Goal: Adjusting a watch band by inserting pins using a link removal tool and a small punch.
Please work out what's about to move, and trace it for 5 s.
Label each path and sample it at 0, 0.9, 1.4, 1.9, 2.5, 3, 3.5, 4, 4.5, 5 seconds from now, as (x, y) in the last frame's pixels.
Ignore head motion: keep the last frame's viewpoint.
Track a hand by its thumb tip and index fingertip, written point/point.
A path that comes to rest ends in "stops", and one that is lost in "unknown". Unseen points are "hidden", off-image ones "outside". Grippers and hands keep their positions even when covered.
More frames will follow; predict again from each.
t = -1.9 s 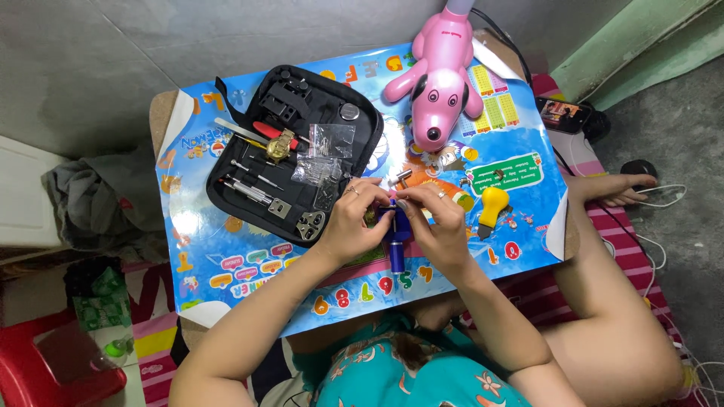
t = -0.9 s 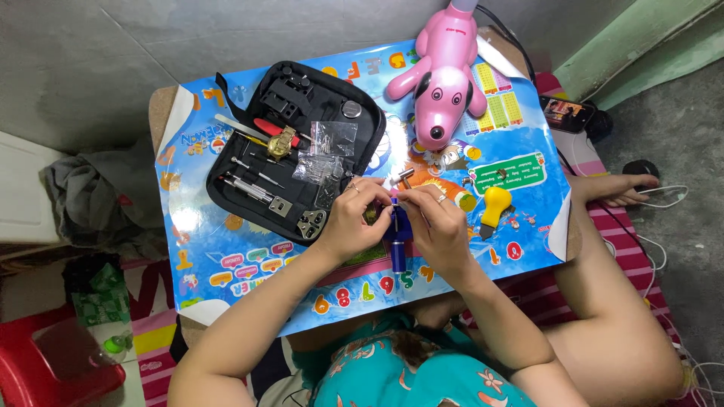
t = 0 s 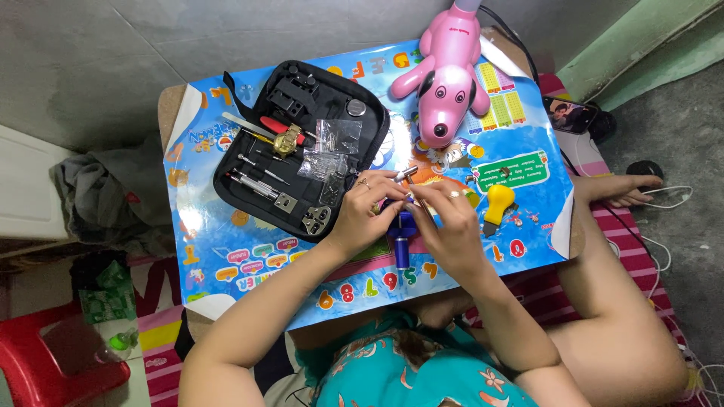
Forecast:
small metal watch hammer: (413, 188) (437, 227) (442, 229) (429, 209) (422, 221) stops
short gold watch band piece: (385, 206) (387, 206) (388, 204) (387, 206) (382, 204) (377, 193) (387, 191) (414, 200) (460, 213) (513, 271)
gold watch band link section: hidden (432, 192) (432, 192) (432, 192) (433, 187) (434, 184) (410, 190) (424, 203) (473, 223) (481, 234)
left hand: (405, 201)/(403, 200) (404, 203)/(404, 202) (402, 205)/(403, 203) (403, 203)/(404, 201) (399, 203)/(398, 200) (397, 188)/(395, 189) (403, 190)/(401, 190) (419, 204)/(417, 197) (474, 200)/(467, 199) (521, 281)/(513, 265)
right hand: (414, 203)/(409, 194) (450, 252)/(448, 234) (456, 259)/(451, 240) (436, 216)/(438, 209) (451, 182)/(441, 179) (447, 184)/(438, 182) (409, 199)/(409, 190) (423, 208)/(415, 207) (481, 223)/(473, 221) (529, 298)/(537, 278)

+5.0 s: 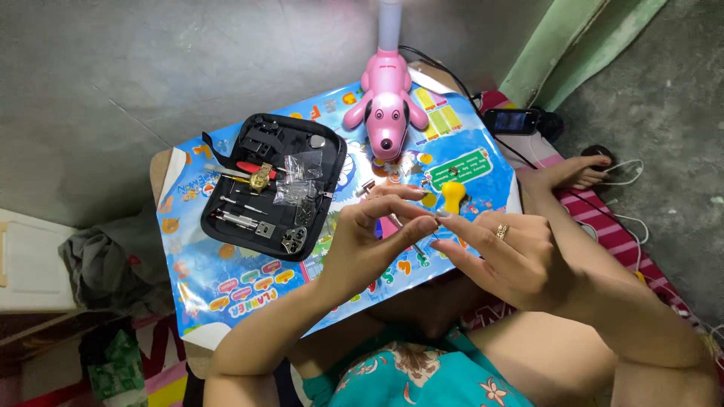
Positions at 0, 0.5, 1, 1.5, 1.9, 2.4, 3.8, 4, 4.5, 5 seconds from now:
short gold watch band piece: (430, 218) (429, 240) (415, 217) (406, 201) (409, 197) (410, 201) (421, 203) stops
gold watch band link section: (414, 207) (420, 213) (426, 220) (419, 208) (423, 200) (425, 201) (431, 198) stops
left hand: (435, 223)/(431, 215) (434, 246)/(424, 242) (434, 233)/(419, 207) (421, 216)/(409, 198) (419, 205)/(422, 196) (421, 210)/(425, 201) stops
right hand: (447, 237)/(441, 215) (446, 254)/(428, 232) (433, 230)/(429, 211) (427, 216)/(423, 194) (429, 196)/(417, 188) (426, 201)/(417, 189) (425, 197)/(418, 182) stops

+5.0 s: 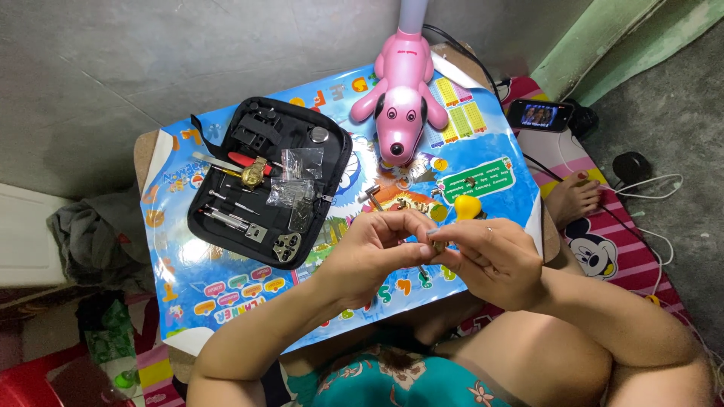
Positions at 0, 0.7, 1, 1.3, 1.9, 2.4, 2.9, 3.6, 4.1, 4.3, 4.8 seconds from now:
small metal watch hammer: (400, 239) (400, 239) (400, 239) (400, 239) (394, 235) (408, 241) (373, 242) (375, 247) (382, 250) (379, 251) (372, 253)
short gold watch band piece: (430, 241) (428, 238) (417, 224) (396, 189) (377, 198) (342, 226) (338, 223) (349, 220) stops
gold watch band link section: (439, 245) (437, 241) (421, 220) (412, 206) stops
left hand: (434, 252)/(431, 247) (430, 246)/(432, 237) (421, 234)/(421, 212) (395, 188)/(401, 178) (379, 195)/(380, 182) (364, 221)/(363, 214) (352, 219)/(353, 215) (346, 215)/(351, 206) (355, 223)/(351, 222) stops
right hand: (435, 245)/(427, 229) (437, 239)/(422, 224) (423, 239)/(415, 221) (427, 224)/(426, 220) (409, 239)/(400, 223) (434, 244)/(427, 243) (405, 254)/(393, 248) (399, 260)/(387, 249) (403, 262)/(393, 253) (398, 266)/(390, 255) (390, 273)/(386, 258)

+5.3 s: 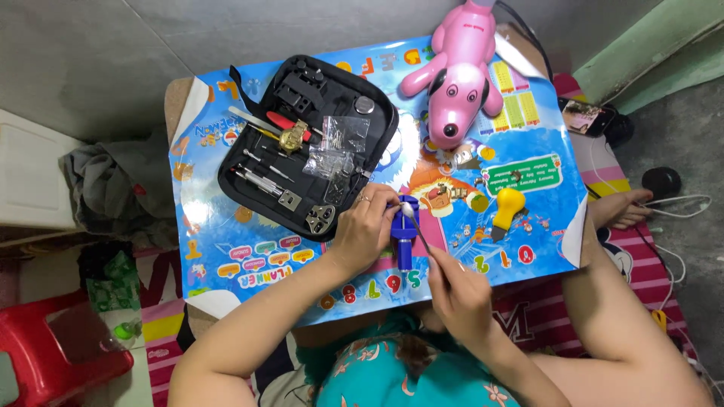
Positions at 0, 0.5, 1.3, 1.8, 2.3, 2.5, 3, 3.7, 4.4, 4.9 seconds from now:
small metal watch hammer: (427, 245) (436, 250) (427, 231) (429, 232) (453, 254) (450, 243) (430, 235) stops
short gold watch band piece: (395, 206) (394, 206) (394, 208) (393, 202) (386, 204) (386, 204) (387, 199) (381, 187) (376, 189) (386, 192)
left hand: (394, 208)/(393, 204) (393, 209)/(392, 205) (399, 210)/(402, 208) (400, 204)/(402, 195) (394, 204)/(392, 199) (396, 202)/(392, 200) (399, 200)/(395, 197) (382, 187)/(388, 179) (384, 188)/(388, 186) (396, 191)/(395, 191)
right hand: (431, 267)/(430, 249) (434, 265)/(431, 247) (435, 232)/(436, 231) (435, 253)/(436, 233) (446, 276)/(446, 257) (450, 262)/(447, 247) (465, 218)/(461, 214) (480, 215)/(474, 211) (435, 311)/(443, 312) (441, 324)/(445, 319)

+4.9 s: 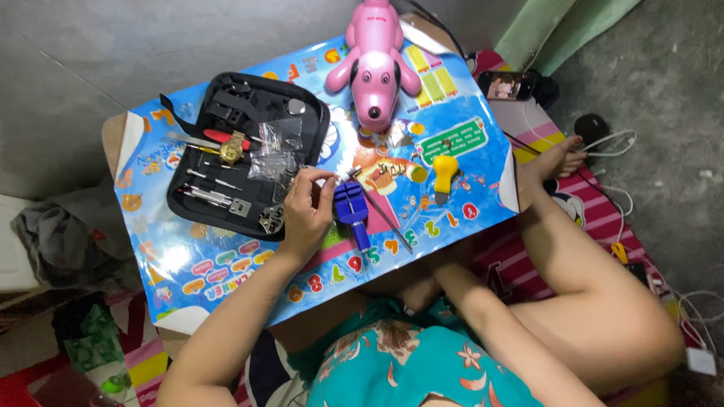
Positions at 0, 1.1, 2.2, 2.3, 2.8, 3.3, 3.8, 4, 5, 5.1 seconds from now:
short gold watch band piece: (325, 181) (328, 197) (326, 198) (325, 199) (325, 199) (326, 198) (325, 189) (320, 191) (329, 198) (330, 197)
left hand: (333, 178)/(332, 178) (343, 194)/(339, 193) (341, 195)/(336, 192) (340, 195)/(336, 192) (339, 196)/(335, 193) (341, 190)/(338, 191) (338, 187)/(331, 181) (336, 184)/(334, 180) (342, 190)/(343, 187) (342, 192)/(343, 188)
right hand: (412, 296)/(417, 293) (399, 315)/(396, 303) (352, 182)/(342, 176) (350, 182)/(342, 176) (348, 183)/(338, 177) (348, 186)/(340, 181) (384, 227)/(379, 214) (398, 221)/(392, 215) (410, 229)/(401, 224) (405, 230)/(398, 225)

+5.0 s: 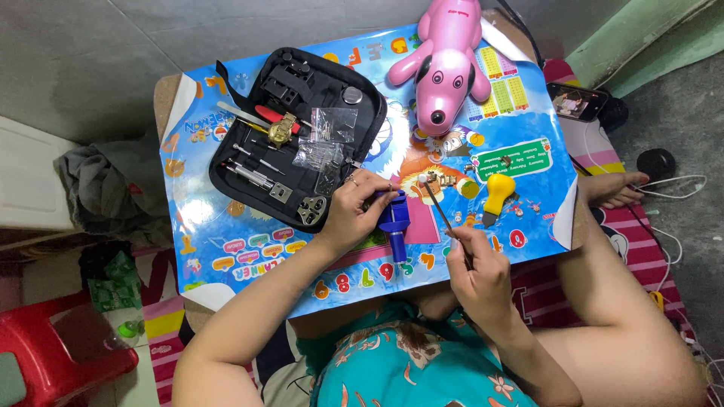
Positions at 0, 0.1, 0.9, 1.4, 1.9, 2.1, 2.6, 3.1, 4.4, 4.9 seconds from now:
small metal watch hammer: (446, 220) (440, 224) (433, 231) (438, 224) (435, 222) (435, 222) (434, 222) (435, 222) (431, 229) (430, 234)
right hand: (459, 244)/(450, 237) (455, 245)/(447, 238) (445, 261)/(438, 244) (450, 250)/(438, 235) (449, 247)/(432, 234) (450, 248)/(433, 235) (449, 251)/(434, 237) (448, 250)/(434, 238) (448, 258)/(442, 239) (445, 261)/(440, 244)

